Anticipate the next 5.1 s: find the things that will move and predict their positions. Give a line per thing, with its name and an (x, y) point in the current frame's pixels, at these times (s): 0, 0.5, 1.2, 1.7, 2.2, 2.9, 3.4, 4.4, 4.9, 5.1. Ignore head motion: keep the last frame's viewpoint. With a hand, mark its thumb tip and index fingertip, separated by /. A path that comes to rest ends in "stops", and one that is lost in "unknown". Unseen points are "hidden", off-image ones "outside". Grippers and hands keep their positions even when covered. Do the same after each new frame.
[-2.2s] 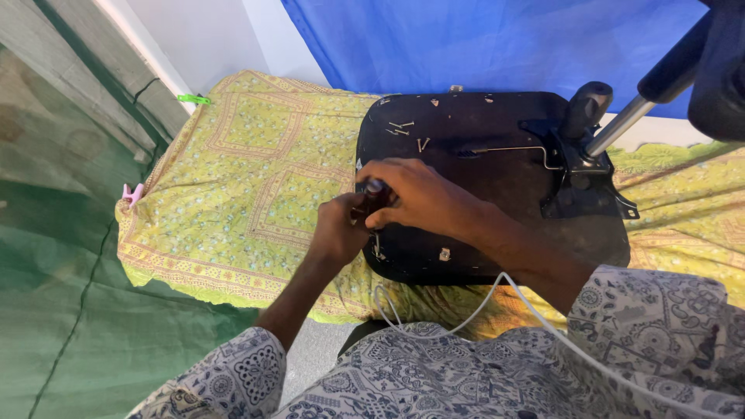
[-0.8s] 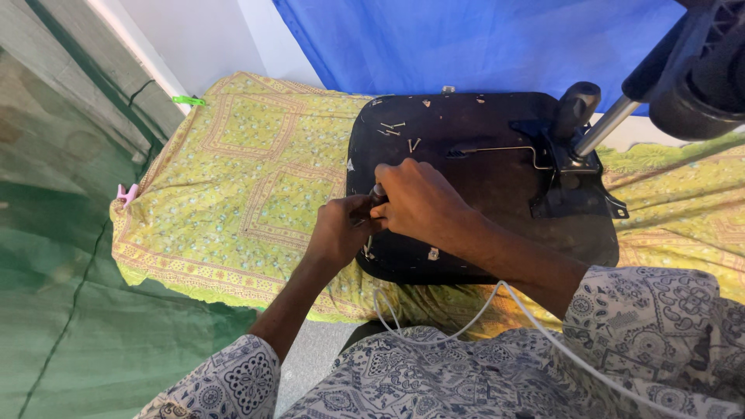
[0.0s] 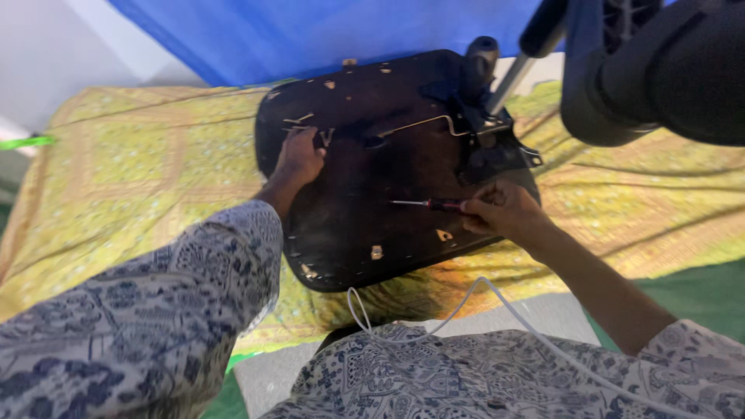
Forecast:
screwdriver with dark red handle: (442, 205) (471, 241) (491, 228) (517, 221) (530, 215) (536, 207) (533, 203) (523, 207) (535, 207) (520, 207)
small silver screw: (322, 139) hidden hidden hidden hidden (494, 239) (497, 236) (485, 241) stops
left hand: (323, 149)/(315, 128) (348, 154)/(340, 145) (443, 235)/(441, 231) (441, 225)/(444, 216) (467, 239)/(467, 230) (478, 248)/(478, 220) (482, 246)/(480, 216) (482, 249)/(481, 231) (479, 247)/(480, 235) (478, 241)/(482, 228)
right hand: (466, 205)/(476, 202) (483, 262)/(491, 259) (503, 241)/(504, 242) (523, 229)/(525, 239) (528, 223)/(534, 222) (535, 209)/(551, 197) (519, 214)/(534, 195) (510, 217)/(531, 197) (523, 218)/(546, 201) (510, 221)/(529, 200)

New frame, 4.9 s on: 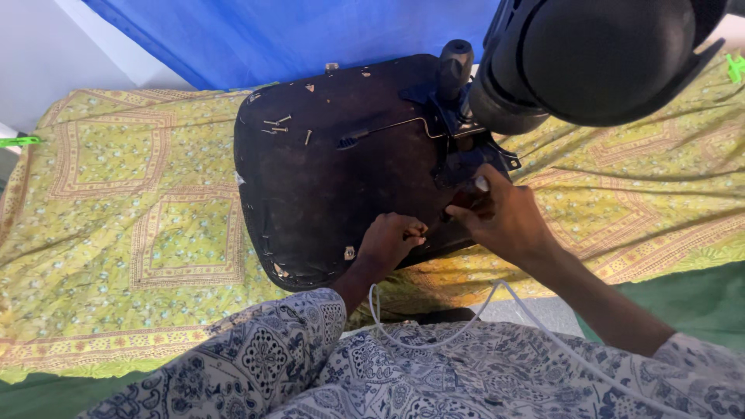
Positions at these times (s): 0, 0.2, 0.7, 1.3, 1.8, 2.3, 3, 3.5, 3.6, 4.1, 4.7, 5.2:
screwdriver with dark red handle: (464, 200) (450, 201) (445, 197) (440, 196) (428, 203) (430, 193) (436, 191) (433, 200) (434, 195) stops
left hand: (423, 242)/(423, 229) (420, 236)/(425, 222) (441, 215)/(444, 200) (440, 234)/(434, 204) (426, 224)/(427, 205) (432, 222)/(427, 203) (442, 228)/(432, 205) (424, 221)/(433, 204) (429, 224)/(440, 206) (434, 217)/(442, 202) (444, 226)/(433, 201) (433, 219)/(442, 201)
right hand: (453, 212)/(476, 193) (440, 216)/(459, 193) (437, 214)/(465, 189) (437, 208)/(442, 182) (439, 213)/(415, 186) (428, 209)/(449, 183) (427, 203)/(449, 181) (444, 203)/(424, 189) (433, 204)/(428, 187) (427, 199)/(455, 181) (437, 206)/(440, 178) (433, 205)/(428, 181)

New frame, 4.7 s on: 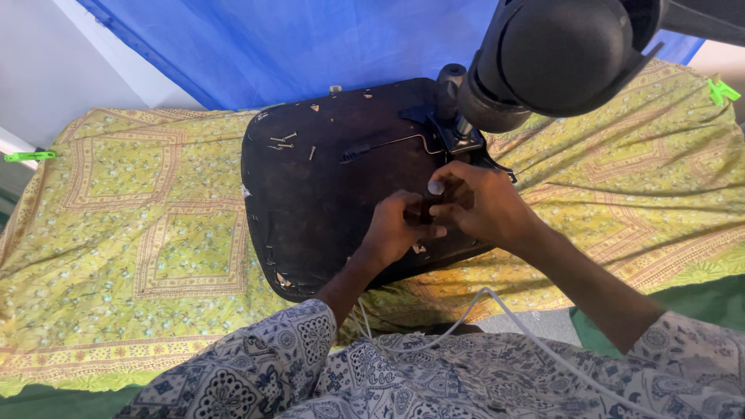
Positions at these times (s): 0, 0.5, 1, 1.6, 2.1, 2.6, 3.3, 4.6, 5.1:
screwdriver with dark red handle: (431, 203) (432, 202) (432, 194) (442, 197) (434, 200) (430, 201) (447, 203) (433, 202) (437, 198)
left hand: (442, 233)/(431, 210) (431, 227)/(440, 210) (433, 218)/(433, 200) (447, 232)/(437, 214) (438, 232)/(439, 211) (434, 229)/(439, 208) (442, 223)/(448, 212) (423, 225)/(441, 210) (439, 231)/(436, 210)
right hand: (434, 213)/(436, 186) (430, 211)/(426, 189) (433, 200)/(425, 168) (428, 212)/(461, 188) (434, 206)/(432, 181) (428, 212)/(419, 180) (438, 212)/(472, 190) (439, 205)/(419, 193) (428, 214)/(452, 187)

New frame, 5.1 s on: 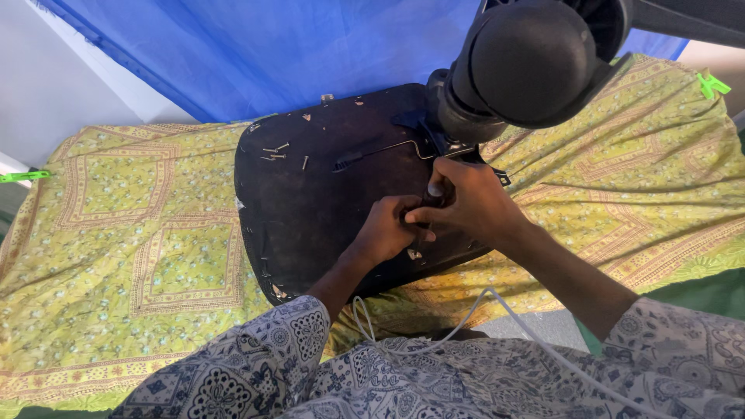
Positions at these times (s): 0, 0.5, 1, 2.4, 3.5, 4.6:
right hand: (420, 221)/(442, 193) (420, 218)/(433, 191) (437, 227)/(416, 201) (420, 223)/(441, 195) (421, 216)/(417, 190) (414, 226)/(438, 201)

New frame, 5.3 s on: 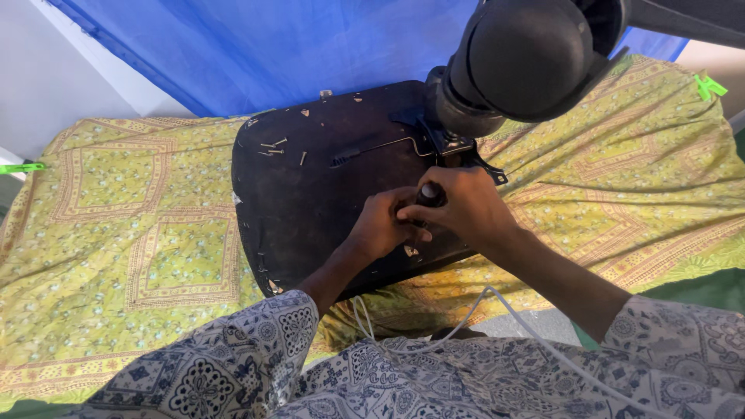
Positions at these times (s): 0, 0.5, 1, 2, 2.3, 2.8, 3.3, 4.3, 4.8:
right hand: (406, 218)/(426, 195) (424, 218)/(408, 198) (412, 217)/(416, 179) (432, 227)/(411, 206) (427, 222)/(427, 200) (434, 213)/(412, 185) (414, 217)/(439, 192) (414, 222)/(437, 190) (426, 215)/(421, 190)

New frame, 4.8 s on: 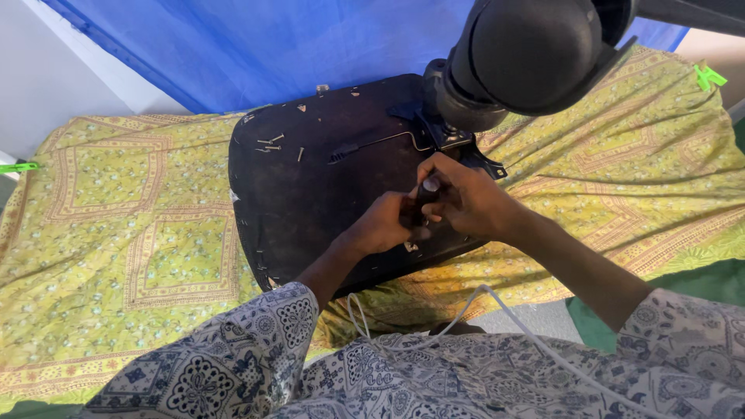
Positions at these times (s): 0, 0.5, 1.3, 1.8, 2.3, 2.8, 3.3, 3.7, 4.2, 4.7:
left hand: (427, 235)/(434, 213) (428, 232)/(429, 206) (434, 231)/(425, 215) (431, 228)/(425, 214) (434, 233)/(420, 214) (416, 225)/(424, 208) (433, 231)/(425, 215) stops
right hand: (427, 210)/(422, 185) (416, 221)/(419, 181) (422, 213)/(433, 186) (418, 213)/(415, 173) (414, 205)/(434, 186) (424, 201)/(401, 178) (416, 213)/(445, 180) (433, 206)/(426, 185) (440, 209)/(431, 188) (444, 208)/(435, 185)

